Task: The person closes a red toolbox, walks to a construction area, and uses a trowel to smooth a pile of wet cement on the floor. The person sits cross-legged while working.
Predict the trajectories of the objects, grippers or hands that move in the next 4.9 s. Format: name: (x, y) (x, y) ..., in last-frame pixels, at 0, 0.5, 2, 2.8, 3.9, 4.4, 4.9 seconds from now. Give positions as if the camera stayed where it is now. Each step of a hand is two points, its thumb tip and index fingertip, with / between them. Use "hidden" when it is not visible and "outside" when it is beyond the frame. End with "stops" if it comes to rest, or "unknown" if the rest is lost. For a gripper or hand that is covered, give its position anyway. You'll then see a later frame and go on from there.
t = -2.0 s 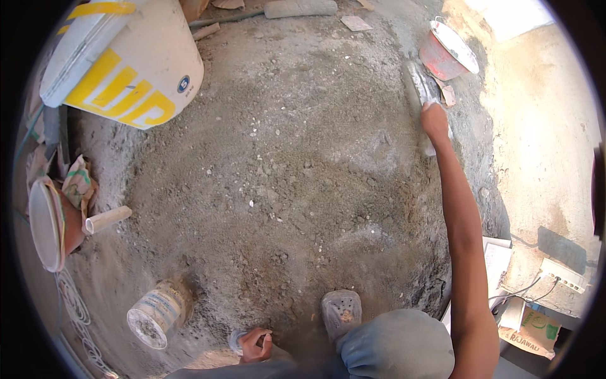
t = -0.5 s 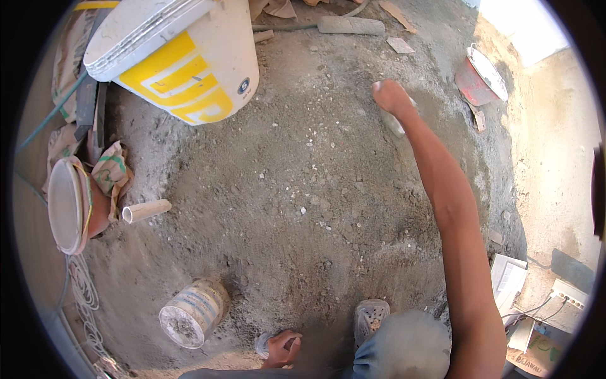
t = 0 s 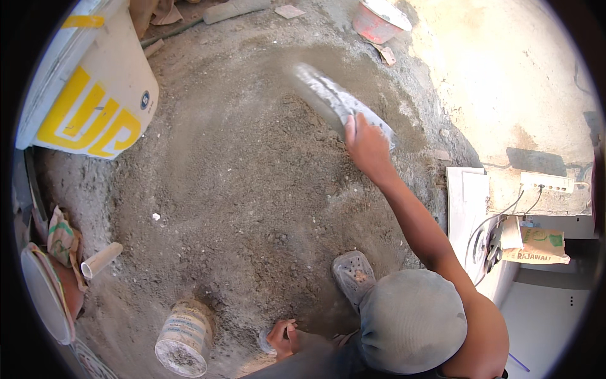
metal plastering trowel: (343, 104) (371, 171) (389, 164) (403, 158) (310, 88) (301, 182) (427, 132)
left hand: (291, 324)/(292, 321) (283, 322)/(286, 318) (282, 320)/(284, 320) (286, 321)/(287, 318) (275, 332)/(275, 328) (268, 338)/(269, 330) (266, 336)/(267, 330)
right hand: (346, 128)/(356, 128) (367, 175)/(373, 179) (387, 142)/(385, 143) (385, 146)/(385, 158) (294, 98)/(302, 103) (294, 213)/(303, 208) (414, 133)/(419, 137)

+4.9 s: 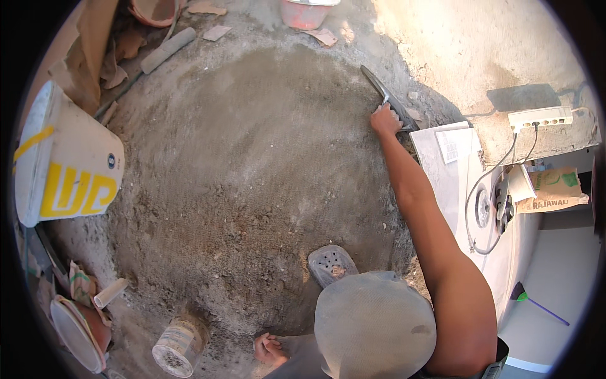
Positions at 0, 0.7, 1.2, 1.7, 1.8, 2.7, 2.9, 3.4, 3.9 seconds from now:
metal plastering trowel: (390, 100) (353, 119) (339, 168) (416, 204) (401, 201) (406, 200) (400, 213) (341, 167) (268, 130)
left hand: (264, 340)/(267, 334) (263, 338)/(267, 334) (264, 339)/(268, 335) (267, 342)/(271, 335) (268, 342)/(272, 336) (279, 318)/(279, 316) (270, 312)/(266, 304) (235, 308)/(205, 302) (226, 343)/(200, 341)
right hand: (376, 106)/(384, 108) (342, 124)/(350, 130) (330, 185)/(341, 184) (401, 219)/(405, 226) (394, 214)/(398, 224) (398, 225)/(401, 237) (385, 219)/(387, 235) (329, 175)/(332, 189) (286, 130)/(295, 137)

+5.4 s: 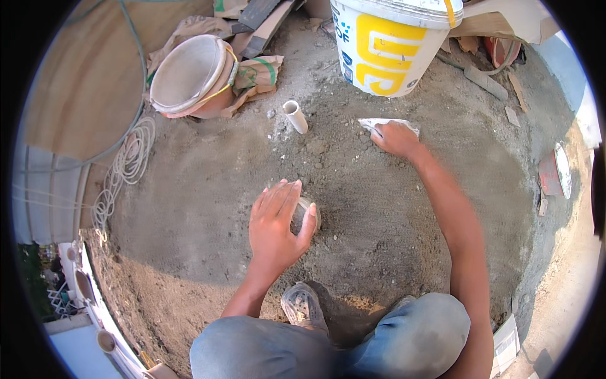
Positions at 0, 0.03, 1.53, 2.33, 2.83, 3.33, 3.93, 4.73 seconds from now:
metal plastering trowel: (389, 126) (390, 128) (475, 199) (481, 156) (343, 308) (388, 271) (389, 272) (446, 264)
left hand: (308, 209)/(300, 186) (308, 208)/(299, 185) (305, 208)/(301, 185) (309, 203)/(299, 185) (305, 204)/(299, 189) (304, 201)/(302, 196) (299, 200)/(298, 187) (294, 198)/(293, 183)
right hand: (375, 136)/(383, 133) (377, 141)/(386, 137) (463, 235)/(468, 236) (484, 189)/(487, 189) (360, 313)/(372, 297) (390, 266)/(404, 255) (398, 271)/(411, 255) (453, 265)/(457, 253)

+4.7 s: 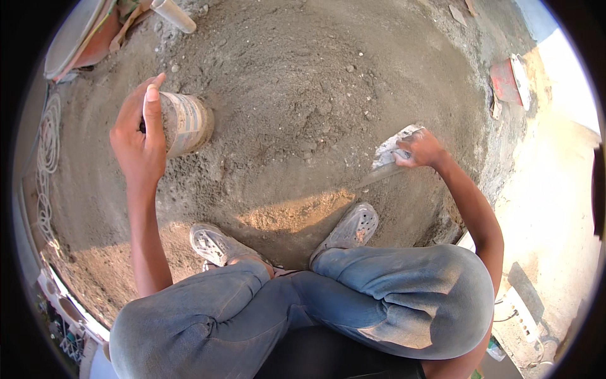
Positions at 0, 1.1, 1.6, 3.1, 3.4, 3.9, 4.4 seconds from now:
metal plastering trowel: (390, 157) (396, 147) (419, 169) (288, 192) (314, 145) (388, 109) (398, 102)
left hand: (153, 90)/(160, 77) (161, 78)/(165, 78) (156, 82)/(161, 77) (168, 88)/(168, 77) (163, 89)/(166, 79) (158, 89)/(161, 80) (158, 90)/(162, 79)
right hand: (398, 158)/(402, 145) (400, 148)/(399, 133) (425, 166)/(424, 152) (285, 186)/(301, 176) (343, 137)/(343, 151) (419, 106)/(396, 112) (404, 110)/(397, 115)

